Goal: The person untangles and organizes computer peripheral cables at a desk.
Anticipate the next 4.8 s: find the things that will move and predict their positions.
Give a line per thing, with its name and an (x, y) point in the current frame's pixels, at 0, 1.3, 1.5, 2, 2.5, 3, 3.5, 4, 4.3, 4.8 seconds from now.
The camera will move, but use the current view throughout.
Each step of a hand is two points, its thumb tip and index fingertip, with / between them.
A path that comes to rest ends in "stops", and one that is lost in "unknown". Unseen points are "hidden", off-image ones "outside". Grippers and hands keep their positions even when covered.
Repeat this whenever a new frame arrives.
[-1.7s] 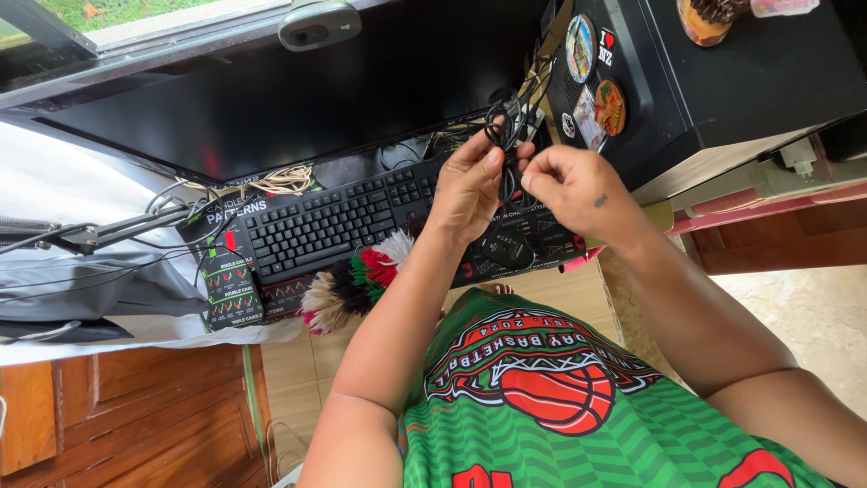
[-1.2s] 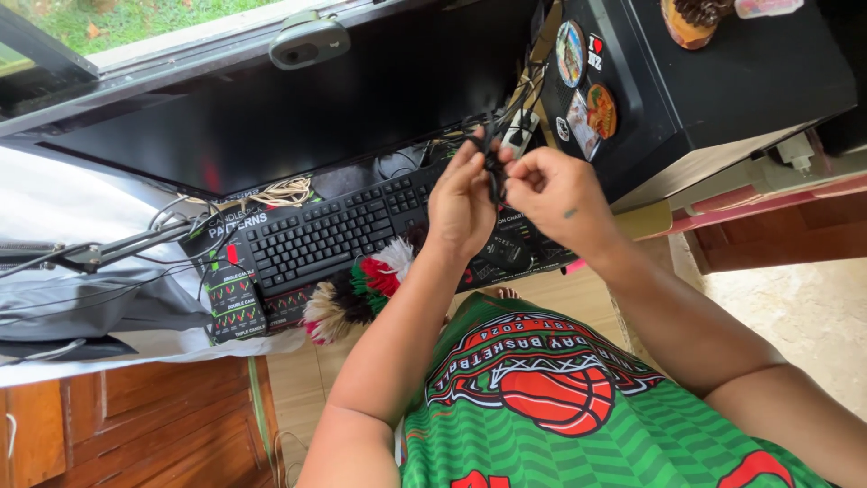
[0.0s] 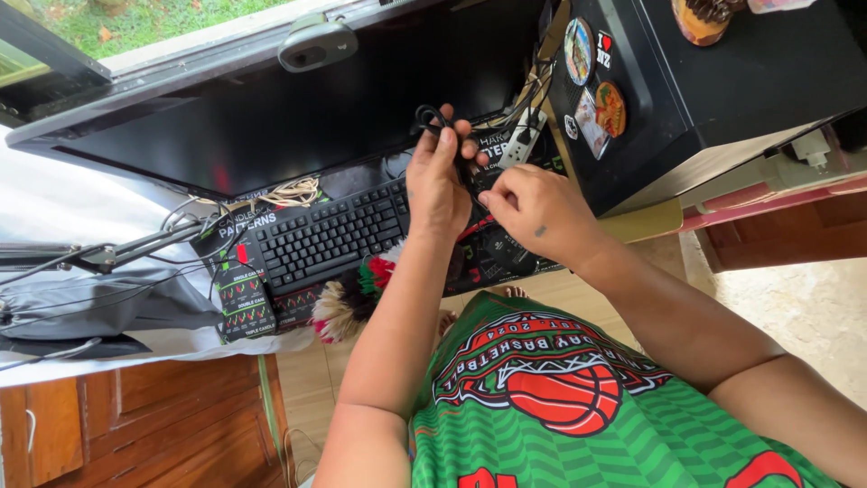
black computer mouse: (505, 252) (505, 252) (505, 252) (505, 252) (505, 252) (505, 252) (505, 252) (505, 252) (509, 247) (581, 272)
bundled black USB mouse cable: (451, 142) (476, 186) (478, 190) (485, 196) (490, 202) (487, 192) (491, 173) (470, 141) (482, 145) (449, 106)
left hand: (448, 130)/(450, 108) (473, 149)/(495, 158) (477, 158)/(493, 163) (489, 174)/(500, 178) (486, 185)/(505, 184) (474, 164)/(508, 173) (495, 151)/(511, 146) (473, 123)/(486, 111) (480, 128)/(496, 113) (440, 91)/(468, 44)
right hand: (484, 197)/(501, 199) (503, 99)/(496, 109) (502, 99)/(498, 109) (505, 104)/(501, 110) (509, 101)/(502, 108) (520, 96)/(511, 102) (521, 114)/(500, 133) (523, 236)/(525, 213) (505, 271)/(513, 222) (573, 280)/(558, 249)

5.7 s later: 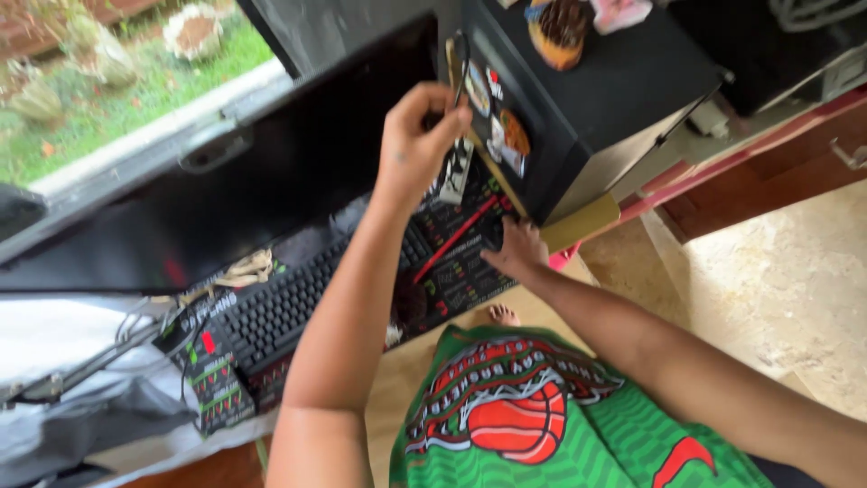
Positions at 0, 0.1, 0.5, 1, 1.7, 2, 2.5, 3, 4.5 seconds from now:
black computer mouse: (496, 232) (493, 230) (504, 232) (517, 232) (536, 233) (524, 236) (519, 239) (515, 240) (505, 240)
bundled black USB mouse cable: (454, 138) (460, 125) (469, 131) (615, 227) (655, 218) (649, 215) (650, 216) (653, 207) (632, 212)
left hand: (466, 112)/(459, 107) (468, 118)/(462, 111) (466, 128)/(465, 122) (581, 249)/(589, 233) (536, 246)/(541, 217) (515, 254)/(517, 231) (514, 259)/(517, 241) (513, 259)/(516, 244) (461, 303)/(457, 288)
right hand: (483, 254)/(506, 216) (482, 254)/(505, 217) (501, 250)/(514, 215) (643, 220)/(621, 208) (687, 172)/(688, 165) (680, 172)/(681, 166) (678, 168)/(681, 163) (678, 164)/(678, 156) (591, 231)/(614, 227)

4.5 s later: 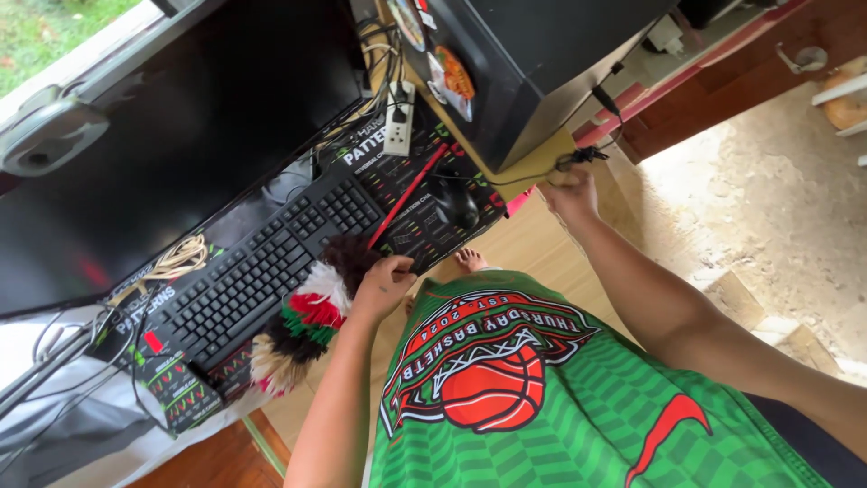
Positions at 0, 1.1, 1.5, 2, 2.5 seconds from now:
black computer mouse: (458, 202) (458, 202) (446, 205) (443, 187) (441, 189)
left hand: (414, 278)/(408, 262) (413, 273)/(410, 278) stops
right hand: (541, 182)/(564, 174) (501, 234)/(501, 231) (452, 239)/(450, 197) (446, 215)/(442, 174) (447, 217)/(445, 172)

